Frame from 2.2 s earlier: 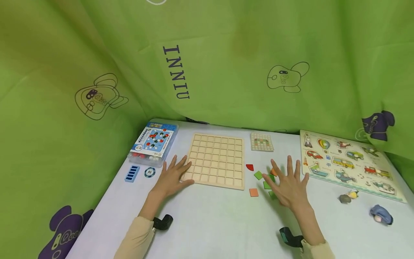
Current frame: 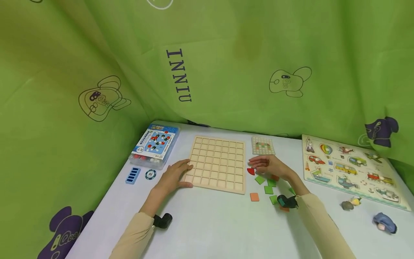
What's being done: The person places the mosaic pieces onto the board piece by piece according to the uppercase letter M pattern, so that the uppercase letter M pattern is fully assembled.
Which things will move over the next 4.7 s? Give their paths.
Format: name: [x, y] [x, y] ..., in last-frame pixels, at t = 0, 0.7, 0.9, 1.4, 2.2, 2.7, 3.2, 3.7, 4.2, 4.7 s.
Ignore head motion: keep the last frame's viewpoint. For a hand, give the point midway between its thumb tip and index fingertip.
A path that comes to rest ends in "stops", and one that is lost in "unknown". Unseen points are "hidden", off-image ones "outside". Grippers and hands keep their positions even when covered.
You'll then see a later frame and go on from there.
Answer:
red quarter-circle tile: [251, 171] [250, 168] [250, 167] [246, 162] [210, 152] [204, 152] stops
right hand: [254, 167] [251, 167] [252, 166] [249, 161] [212, 150] [206, 150] [203, 149] [203, 149] [206, 149] [245, 156]

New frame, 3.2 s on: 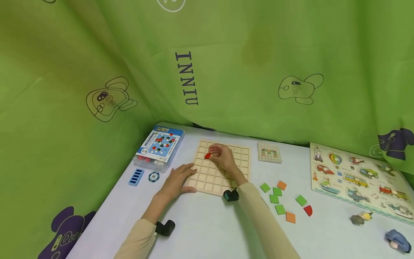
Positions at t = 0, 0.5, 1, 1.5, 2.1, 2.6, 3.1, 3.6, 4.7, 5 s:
green square tile: [301, 200] [301, 200] [301, 200] [301, 200] [301, 200] [297, 198] [297, 197] [294, 193] [250, 168] [230, 161]
right hand: [208, 153] [208, 153] [211, 153] [251, 162] [309, 197] [299, 193] [301, 195] [298, 193] [254, 166] [233, 160]

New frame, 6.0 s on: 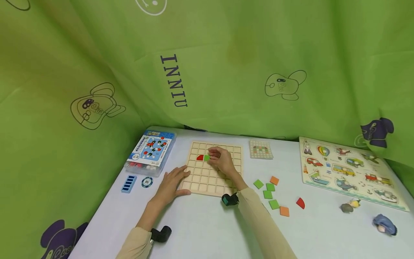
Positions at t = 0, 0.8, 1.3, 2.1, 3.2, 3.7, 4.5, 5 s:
orange square tile: [274, 181] [274, 181] [273, 180] [251, 166] [214, 159] stops
green square tile: [270, 187] [270, 187] [270, 187] [270, 187] [270, 187] [270, 187] [265, 183] [266, 177]
right hand: [208, 156] [273, 189] [277, 180] [254, 166] [225, 159] [279, 194] [269, 183] [270, 178]

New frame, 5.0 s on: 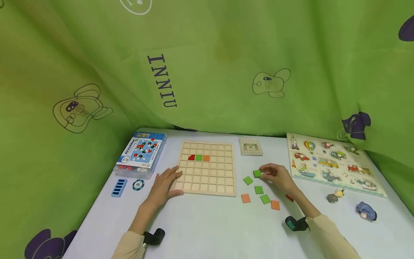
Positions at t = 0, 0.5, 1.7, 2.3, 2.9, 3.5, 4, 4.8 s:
green square tile: [257, 173] [236, 161] [214, 159] stops
red quarter-circle tile: [290, 198] [290, 198] [290, 198] [290, 196] [284, 190] [265, 175] [228, 160] [221, 159]
right hand: [261, 174] [239, 162] [250, 171] [292, 198] [287, 193] [267, 178] [229, 161] [246, 170]

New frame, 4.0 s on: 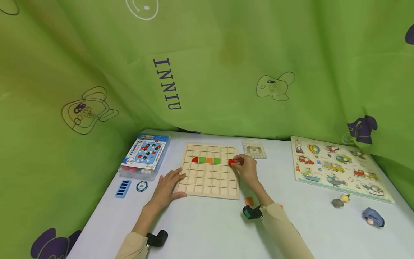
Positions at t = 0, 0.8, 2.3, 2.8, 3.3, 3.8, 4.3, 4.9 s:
green square tile: [251, 183] [251, 183] [252, 169] [218, 165] [198, 165] [194, 165] stops
right hand: [233, 163] [249, 172] [255, 169] [220, 166] [198, 166] [201, 165] [261, 183] [283, 206]

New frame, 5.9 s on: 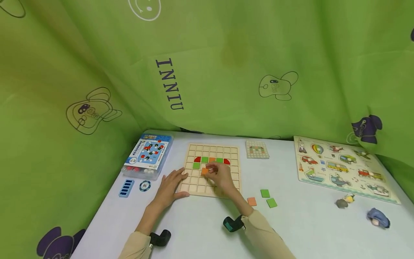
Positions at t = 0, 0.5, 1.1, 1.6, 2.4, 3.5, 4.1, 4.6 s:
orange square tile: [205, 171] [196, 172] stops
green square tile: [272, 203] [272, 203] [272, 203] [272, 203] [273, 197] [212, 166] stops
green square tile: [265, 194] [265, 194] [265, 194] [265, 194] [265, 194] [265, 194] [265, 194] [263, 180]
right hand: [205, 172] [196, 172] [199, 168] [259, 183] [277, 197] [216, 165] [262, 181] [266, 181]

